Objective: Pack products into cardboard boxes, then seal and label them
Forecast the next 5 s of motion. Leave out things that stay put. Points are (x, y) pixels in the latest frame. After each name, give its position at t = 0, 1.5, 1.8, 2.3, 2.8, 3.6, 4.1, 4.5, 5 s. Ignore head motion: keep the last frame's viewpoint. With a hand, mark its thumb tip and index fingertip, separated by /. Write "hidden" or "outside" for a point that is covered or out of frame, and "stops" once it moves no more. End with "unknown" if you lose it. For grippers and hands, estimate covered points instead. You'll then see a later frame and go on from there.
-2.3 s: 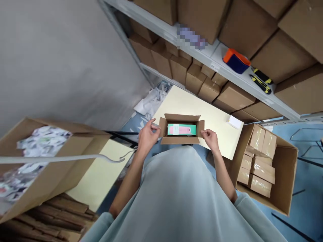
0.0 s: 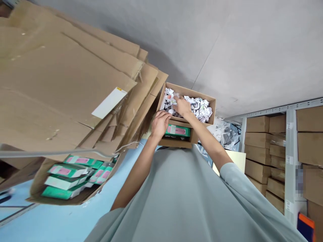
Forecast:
crumpled clear plastic wrap: (174, 100) (174, 100) (176, 100) (175, 100) (178, 99) (184, 125) (174, 132) stops
left hand: (169, 117)/(174, 117) (171, 118)/(173, 117) (170, 118)/(173, 117) (169, 117)/(173, 117) (169, 117)/(174, 117) (179, 132)/(179, 128) (168, 136)/(166, 138) (163, 134)/(161, 133) (161, 134)/(160, 130)
right hand: (174, 105)/(175, 99) (193, 111)/(193, 106) (176, 104)/(175, 97) (179, 104)/(178, 98) (184, 105)/(184, 104) (190, 132)/(187, 130) (177, 138)/(176, 138) (192, 137)/(191, 135) (197, 141)/(196, 141)

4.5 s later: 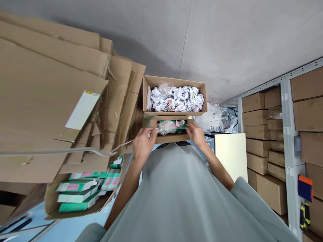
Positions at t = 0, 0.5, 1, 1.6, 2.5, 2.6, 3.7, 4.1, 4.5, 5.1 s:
small cardboard box: (172, 129) (173, 130) (202, 147) (238, 183) (249, 191) (249, 191) (250, 186) (246, 183) (244, 184) (240, 181)
crumpled white paper piece: (180, 124) (181, 125) (205, 148) (230, 179) hidden hidden hidden hidden hidden hidden
crumpled clear plastic wrap: (166, 127) (168, 129) (194, 143) (224, 170) (237, 178) (238, 179) (238, 179) (238, 179) (238, 179) hidden
left hand: (156, 131)/(153, 130) (154, 131)/(152, 128) (183, 136)/(183, 133) (221, 162)/(219, 156) (236, 171)/(236, 168) (236, 179)/(236, 174) (237, 178)/(240, 171) (234, 173)/(240, 165) (235, 172)/(242, 167) (236, 167)/(234, 164)
right hand: (187, 128)/(186, 126) (194, 130)/(193, 131) (212, 159)/(209, 160) (234, 193)/(229, 193) (240, 197)/(238, 194) (237, 193)/(237, 189) (241, 191)/(242, 190) (236, 189)/(240, 187) (236, 189)/(243, 187) (238, 188)/(237, 185)

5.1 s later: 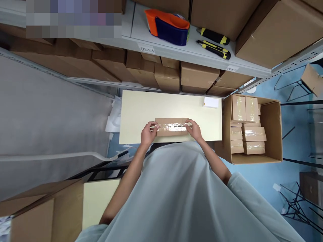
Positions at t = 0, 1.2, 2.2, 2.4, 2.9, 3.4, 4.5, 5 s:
orange and blue tape dispenser: (168, 27) (168, 27) (161, 28) (162, 75) (173, 120) (171, 135) (169, 142) (171, 145)
left hand: (158, 126)/(157, 124) (159, 93)/(160, 91) (160, 72)/(161, 66) (163, 96)/(162, 91) (172, 133)/(172, 129) (157, 137)/(159, 129) (155, 141)/(158, 138) (157, 142)/(159, 144)
right hand: (186, 125)/(185, 123) (183, 107)/(182, 103) (171, 46)/(172, 40) (165, 84)/(167, 82) (171, 128)/(170, 125) (175, 144)/(178, 140) (174, 152)/(183, 149) (174, 153)/(181, 149)

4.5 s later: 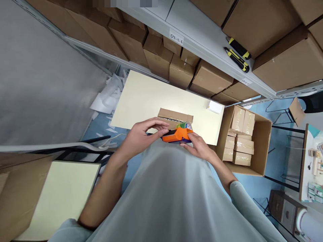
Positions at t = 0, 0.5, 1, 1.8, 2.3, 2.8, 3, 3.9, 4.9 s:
orange and blue tape dispenser: (178, 134) (177, 138) (172, 134) (181, 123) (180, 122) (178, 122) (178, 123) (187, 124) (207, 129)
left hand: (170, 129)/(168, 127) (167, 132)/(167, 134) (156, 126)/(156, 127) (150, 117)/(152, 118) (156, 116)/(155, 118) (157, 118)/(153, 115) (168, 130)/(159, 115) (174, 129)/(167, 109) unknown
right hand: (179, 146)/(187, 145) (177, 147)/(183, 145) (169, 140)/(176, 139) (174, 124)/(186, 127) (173, 122)/(181, 125) (173, 122)/(184, 126) (173, 123)/(183, 126) (181, 126)/(187, 128) (207, 132)/(210, 134)

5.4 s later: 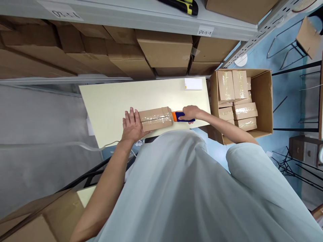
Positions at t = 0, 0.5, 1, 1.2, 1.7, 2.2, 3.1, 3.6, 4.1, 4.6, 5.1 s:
small cardboard box: (154, 119) (154, 119) (140, 124) (140, 124) (140, 124) (140, 124) (150, 120) (150, 119) (151, 119) (160, 110) (163, 115)
orange and blue tape dispenser: (184, 117) (184, 116) (170, 85) (141, 45) outside outside stops
left hand: (156, 129)/(136, 110) (161, 126)/(138, 107) (171, 112)/(167, 88) (154, 87)/(134, 48) (119, 29)/outside (125, 106)/(110, 99) (145, 117)/(133, 114) (138, 115)/(131, 114) unknown
right hand: (178, 121)/(185, 119) (182, 119)/(187, 120) (176, 98)/(172, 92) (149, 60)/(141, 51) outside (155, 82)/(150, 68) (164, 106)/(171, 100) (173, 104)/(176, 101) (167, 116)/(168, 109) (181, 111)/(181, 106) (179, 118)/(178, 117)

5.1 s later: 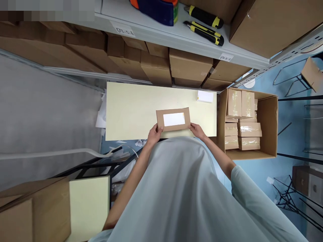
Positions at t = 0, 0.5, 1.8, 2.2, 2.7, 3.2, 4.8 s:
white label: hidden hidden (203, 96) (203, 96) (204, 96) (216, 98) (178, 110)
left hand: (163, 126)/(161, 123) (163, 122)/(155, 115) (197, 101)/(200, 97) (196, 99)/(197, 101) (203, 94)/(206, 88) (204, 103)/(209, 97) (177, 119)/(178, 122)
right hand: (187, 125)/(186, 124) (189, 121)/(189, 120) (203, 102)/(202, 98) (202, 103)/(200, 100) (206, 94)/(206, 93) (223, 98)/(220, 100) (176, 126)/(171, 125)

